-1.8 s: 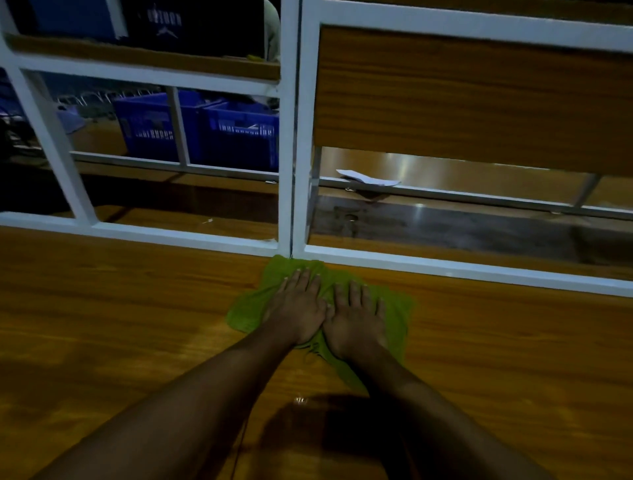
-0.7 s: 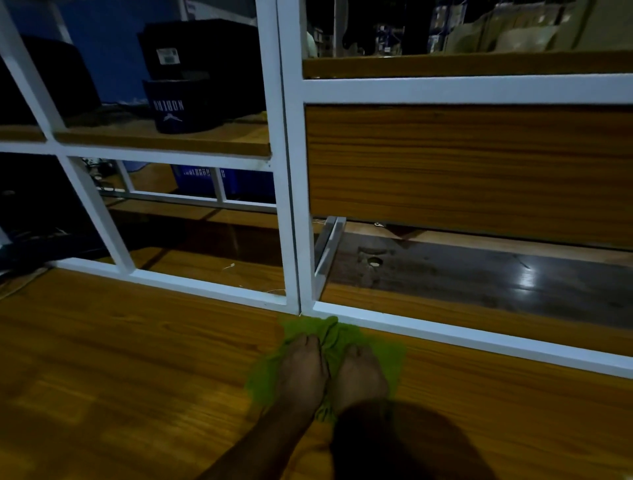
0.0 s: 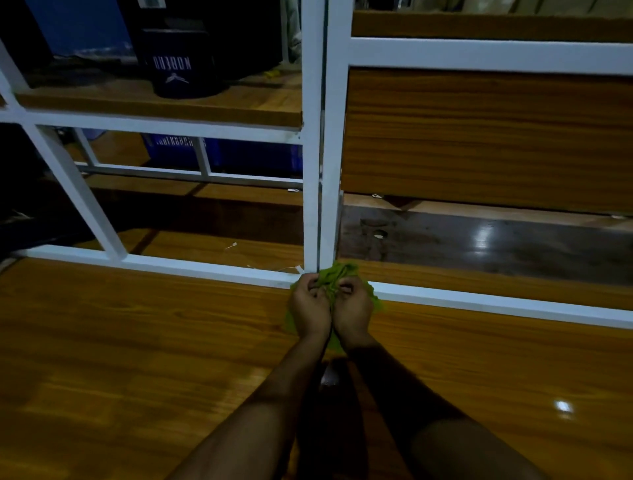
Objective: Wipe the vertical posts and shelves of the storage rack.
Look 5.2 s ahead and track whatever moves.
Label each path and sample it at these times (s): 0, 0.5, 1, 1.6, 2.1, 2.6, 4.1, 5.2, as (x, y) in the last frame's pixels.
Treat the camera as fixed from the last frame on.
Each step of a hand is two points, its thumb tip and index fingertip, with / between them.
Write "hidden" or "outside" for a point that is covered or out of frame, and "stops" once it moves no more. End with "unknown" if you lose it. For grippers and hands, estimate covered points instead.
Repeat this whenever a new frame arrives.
green cleaning rag: (333, 292) (329, 265) (330, 215) (332, 256) (331, 201) (331, 177) (336, 31) (425, 49)
left hand: (320, 293)/(324, 279) (317, 267)/(314, 257) (320, 217)/(318, 207) (318, 266)/(319, 257) (318, 209)/(317, 197) (318, 189)/(320, 182) (312, 41)/(315, 26) (414, 58)/(421, 28)
right hand: (338, 297)/(335, 286) (334, 267)/(326, 261) (342, 218)/(339, 208) (333, 266)/(330, 254) (339, 211)/(342, 199) (336, 188)/(336, 177) (343, 53)/(345, 16) (434, 80)/(444, 32)

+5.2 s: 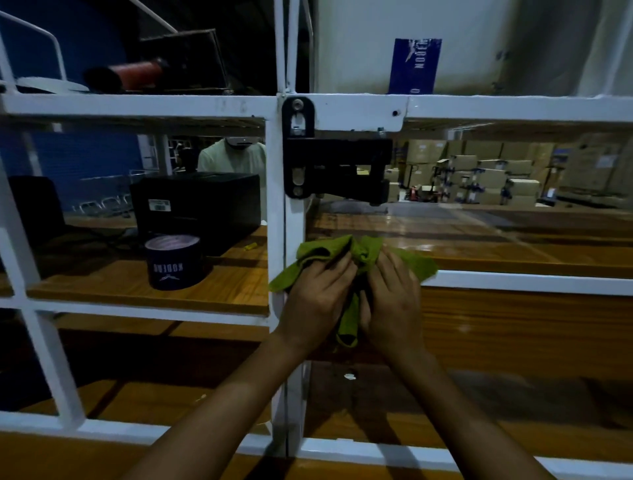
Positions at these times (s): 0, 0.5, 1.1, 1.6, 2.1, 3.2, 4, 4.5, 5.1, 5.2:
green cleaning rag: (356, 269) (353, 266) (411, 271) (412, 269) (407, 280) (469, 271) (499, 273) (517, 284) (515, 280) (500, 279)
left hand: (348, 279)/(351, 258) (351, 276)/(342, 248) (408, 283)/(405, 250) (402, 301)/(401, 264) (403, 311)/(396, 271) (458, 294)/(456, 250) (494, 297)/(487, 263) (504, 300)/(507, 270) (501, 296)/(509, 273) (482, 295)/(491, 273)
right hand: (366, 287)/(368, 257) (362, 287)/(363, 254) (422, 283)/(425, 259) (418, 289)/(417, 260) (422, 317)/(413, 284) (489, 288)/(484, 262) (509, 299)/(504, 265) (536, 297)/(523, 287) (521, 296)/(521, 277) (508, 294)/(504, 280)

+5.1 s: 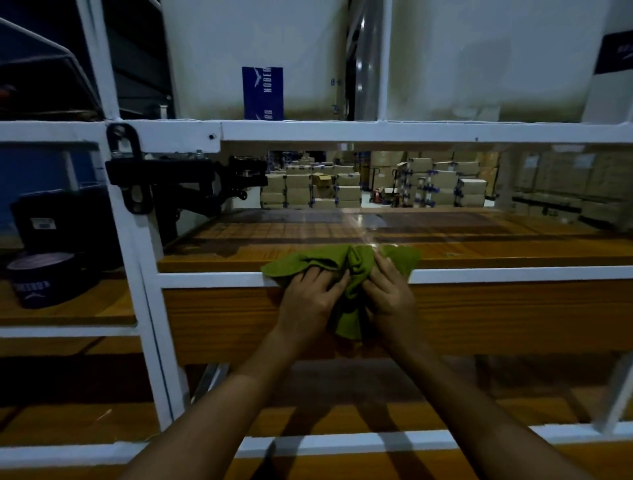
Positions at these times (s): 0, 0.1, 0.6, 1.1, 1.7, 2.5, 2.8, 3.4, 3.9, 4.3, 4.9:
green cleaning rag: (351, 276) (339, 275) (383, 276) (438, 272) (404, 274) (486, 263) (520, 263) (434, 262) (431, 264) (514, 268) (540, 270)
left hand: (337, 291)/(347, 270) (322, 291)/(333, 271) (372, 284)/(378, 272) (426, 283)/(428, 267) (405, 281)/(393, 252) (483, 270)/(475, 257) (520, 273)/(509, 254) (438, 270)/(425, 255) (430, 283)/(422, 247) (512, 291)/(510, 252) (533, 294)/(529, 273)
right hand: (358, 289)/(357, 273) (346, 288)/(343, 276) (388, 287)/(388, 276) (444, 283)/(441, 272) (412, 279)/(409, 257) (502, 271)/(485, 259) (531, 269)/(518, 259) (442, 268)/(433, 259) (444, 287)/(437, 268) (521, 289)/(515, 256) (547, 291)/(548, 255)

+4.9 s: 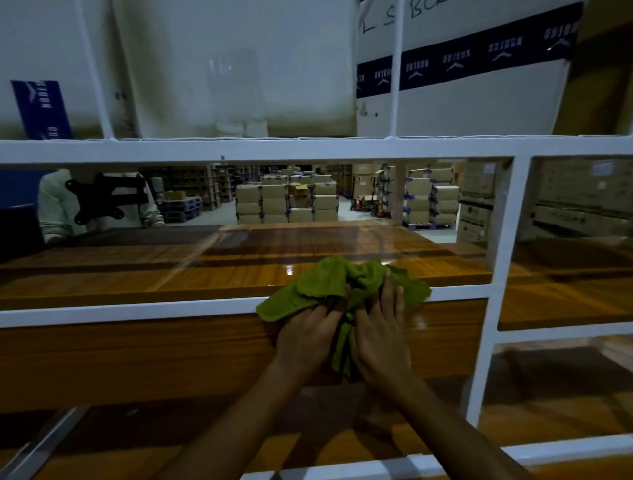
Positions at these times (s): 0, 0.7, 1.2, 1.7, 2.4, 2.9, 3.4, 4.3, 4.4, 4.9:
green cleaning rag: (346, 295) (280, 298) (359, 293) (440, 284) (389, 279) (355, 287) (449, 275) (352, 283) (347, 283) (382, 286)
left hand: (336, 322)/(342, 297) (273, 327)/(279, 298) (352, 318)/(355, 291) (438, 291)/(433, 267) (387, 286)/(379, 276) (354, 296)/(347, 268) (449, 285)/(446, 278) (350, 292)/(345, 287) (346, 292)/(341, 286) (382, 316)/(381, 280)
right hand: (350, 317)/(352, 278) (286, 327)/(287, 302) (367, 322)/(372, 286) (447, 293)/(450, 262) (386, 286)/(396, 268) (366, 306)/(364, 264) (450, 291)/(450, 263) (357, 295)/(358, 271) (351, 297)/(353, 270) (390, 321)/(397, 281)

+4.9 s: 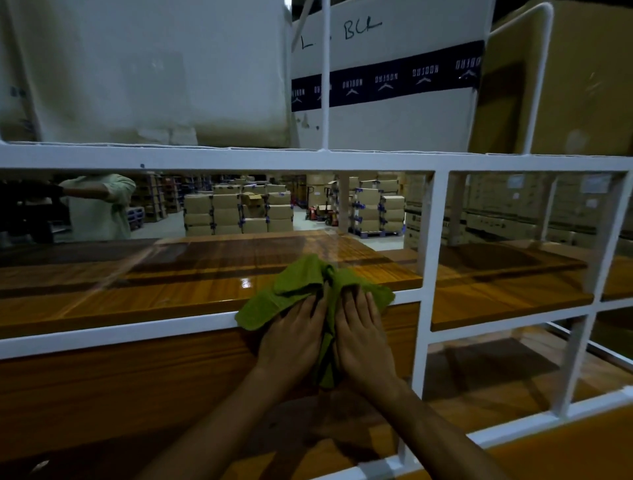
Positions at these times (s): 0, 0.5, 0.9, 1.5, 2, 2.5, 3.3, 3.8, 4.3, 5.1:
green cleaning rag: (323, 296) (376, 303) (400, 282) (432, 223) (436, 201) (430, 261) (439, 188) (429, 251) (418, 275) (447, 319)
left hand: (323, 327)/(322, 290) (383, 335)/(384, 313) (425, 296)/(416, 272) (426, 220)/(433, 221) (428, 204)/(432, 197) (424, 266)/(426, 258) (428, 186)/(432, 185) (422, 258)/(424, 245) (445, 302)/(436, 282) (455, 325)/(443, 307)
right hand: (331, 331)/(337, 290) (393, 330)/(396, 303) (428, 309)/(440, 280) (441, 233)/(437, 215) (446, 217)/(441, 198) (436, 283)/(430, 273) (440, 198)/(431, 189) (430, 269)/(424, 258) (434, 316)/(425, 319) (462, 343)/(457, 320)

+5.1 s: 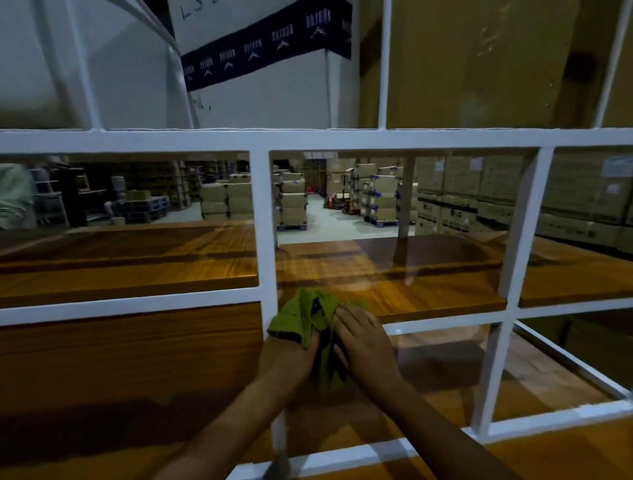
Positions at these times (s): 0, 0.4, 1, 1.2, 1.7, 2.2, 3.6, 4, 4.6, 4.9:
green cleaning rag: (316, 321) (362, 320) (304, 342) (298, 342) (356, 338) (405, 334) (344, 307) (363, 315) (358, 311) (391, 312)
left hand: (315, 328)/(311, 308) (383, 338)/(374, 322) (317, 353)/(320, 353) (317, 353)/(315, 337) (371, 353)/(359, 332) (410, 348)/(421, 346) (333, 323)/(323, 315) (360, 317)/(341, 291) (352, 322)/(333, 294) (390, 324)/(371, 305)
right hand: (336, 348)/(333, 322) (381, 339)/(377, 315) (316, 348)/(315, 337) (316, 346)/(315, 332) (375, 344)/(377, 332) (428, 332)/(421, 320) (332, 305)/(332, 312) (359, 292)/(359, 305) (352, 311)/(350, 299) (391, 305)/(388, 296)

